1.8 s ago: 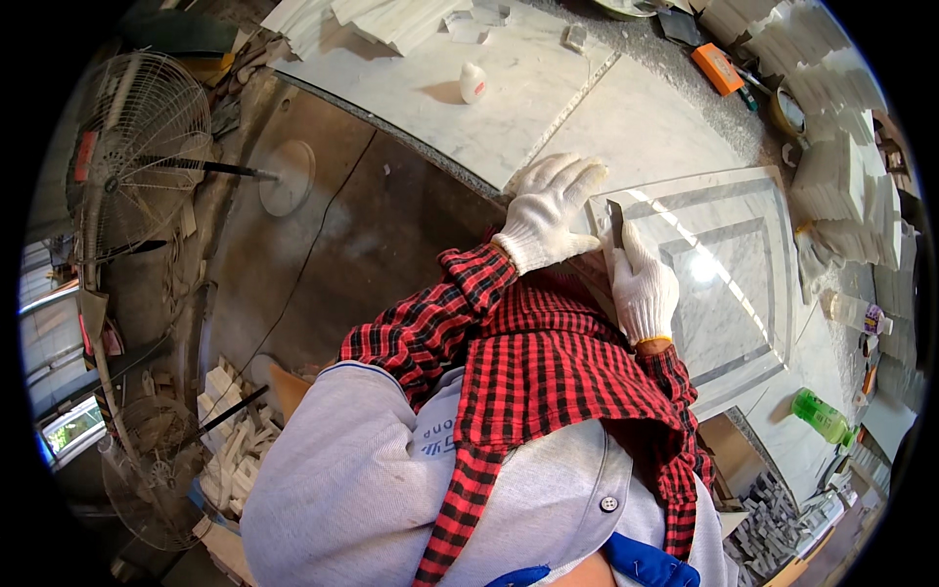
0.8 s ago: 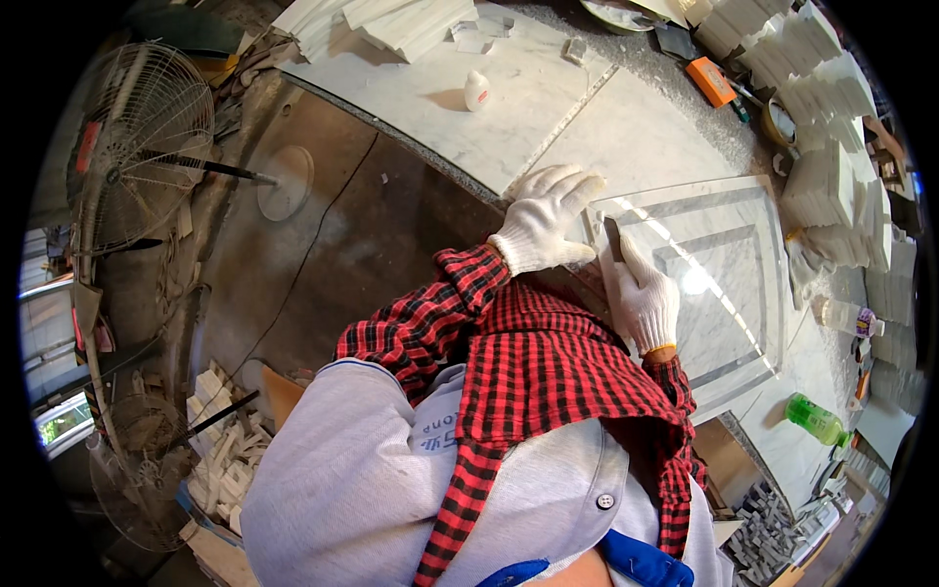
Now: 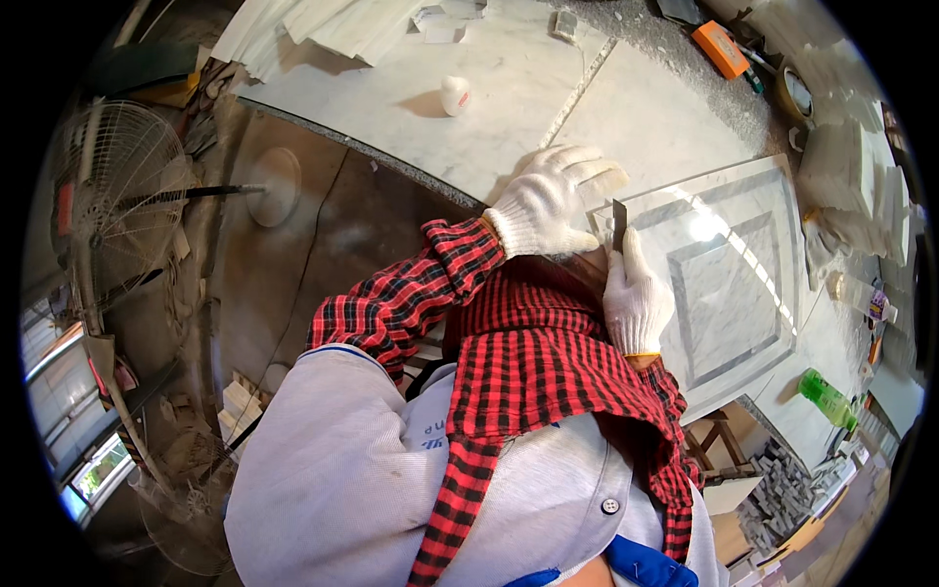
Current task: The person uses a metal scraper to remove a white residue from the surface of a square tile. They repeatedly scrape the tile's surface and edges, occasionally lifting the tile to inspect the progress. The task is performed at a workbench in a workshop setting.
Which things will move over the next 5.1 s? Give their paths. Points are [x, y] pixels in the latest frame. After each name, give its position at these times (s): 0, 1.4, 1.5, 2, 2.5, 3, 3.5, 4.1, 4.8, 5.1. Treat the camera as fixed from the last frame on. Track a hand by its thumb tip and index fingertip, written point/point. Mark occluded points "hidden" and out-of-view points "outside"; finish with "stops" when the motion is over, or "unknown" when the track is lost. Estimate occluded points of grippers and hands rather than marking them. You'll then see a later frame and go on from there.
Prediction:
flat metal scraper blade: [619, 226] [609, 193] [636, 203] [617, 211] [619, 211] [679, 235] [726, 260] [733, 293] [717, 278] [687, 285]
left hand: [596, 233]/[622, 177] [595, 208]/[602, 149] [596, 202]/[599, 144] [590, 194]/[599, 149] [587, 193]/[600, 154] [585, 193]/[600, 159] [555, 197]/[579, 163] [639, 343]/[669, 309] [653, 333]/[683, 315] [674, 306]/[666, 278]
right hand: [615, 254]/[629, 228] [615, 223]/[623, 199] [634, 233]/[643, 209] [612, 240]/[626, 218] [610, 241]/[622, 214] [665, 267]/[678, 242] [712, 287]/[721, 267] [723, 319]/[728, 299] [710, 308]/[714, 286] [680, 325]/[687, 297]

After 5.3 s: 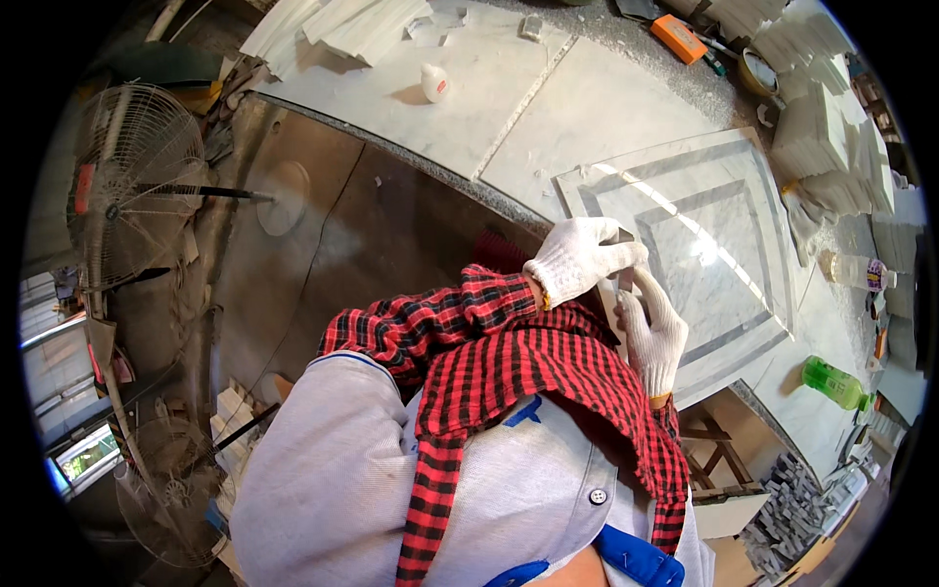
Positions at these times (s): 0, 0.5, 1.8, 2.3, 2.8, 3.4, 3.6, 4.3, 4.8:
flat metal scraper blade: [627, 258] [636, 282] [646, 241] stops
left hand: [640, 256]/[625, 257] [606, 277]/[610, 266] [589, 211]/[595, 180] stops
right hand: [624, 296]/[636, 271] [622, 305]/[637, 278] [657, 262]/[660, 244] [643, 265]/[651, 237] [644, 267]/[652, 238] [645, 264]/[650, 240] [646, 265]/[650, 242] [652, 266]/[656, 242] [655, 266]/[657, 244]

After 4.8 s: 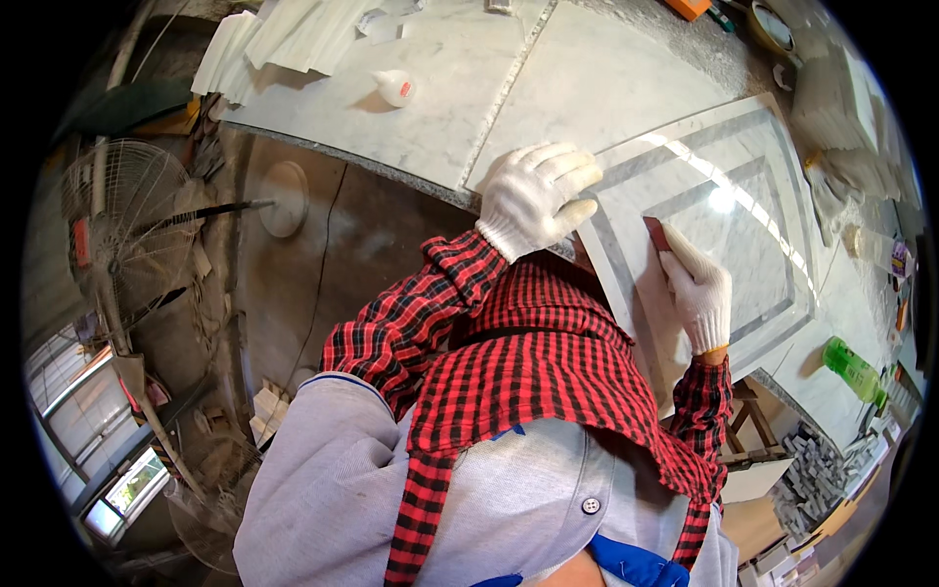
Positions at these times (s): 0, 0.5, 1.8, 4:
flat metal scraper blade: [656, 235] [654, 226] [681, 294] [634, 214]
left hand: [591, 203]/[595, 173] [592, 205]/[597, 174] [631, 303]/[630, 291] [570, 218]/[563, 177]
right hand: [669, 257]/[670, 231] [664, 249]/[666, 223] [669, 313]/[686, 295] [644, 243]/[651, 215]

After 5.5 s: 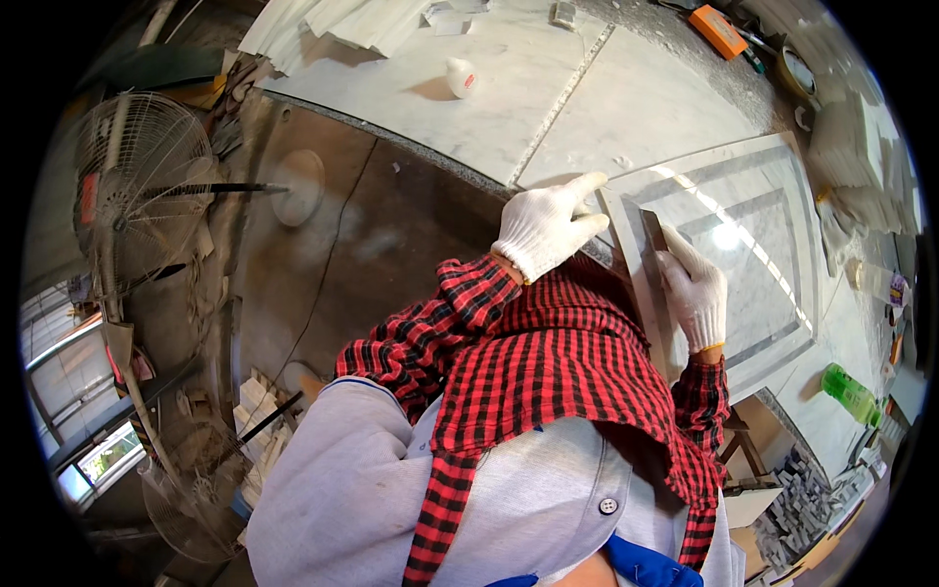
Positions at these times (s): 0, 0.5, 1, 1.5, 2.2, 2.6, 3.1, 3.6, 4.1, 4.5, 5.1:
flat metal scraper blade: [653, 230] [633, 210] [629, 215] [643, 276] [744, 338] [757, 387] [739, 360] [750, 386] [746, 380] [731, 342] [733, 293]
left hand: [601, 221]/[597, 180] [587, 221]/[580, 179] [588, 221]/[580, 179] [614, 251]/[625, 205] [675, 246]/[698, 214] [691, 222]/[709, 186] [703, 256]/[729, 231] [731, 284]/[755, 277] [721, 307]/[746, 300] [728, 216]/[735, 188] [754, 270]/[758, 241]
right hand: [665, 256]/[666, 233] [644, 236]/[647, 210] [641, 242]/[641, 217] [656, 302]/[658, 275] [737, 363]/[745, 350] [746, 405]/[753, 396] [733, 384]/[741, 370] [743, 407]/[748, 397] [737, 403]/[743, 391] [738, 370]/[736, 355] [750, 302]/[742, 293]

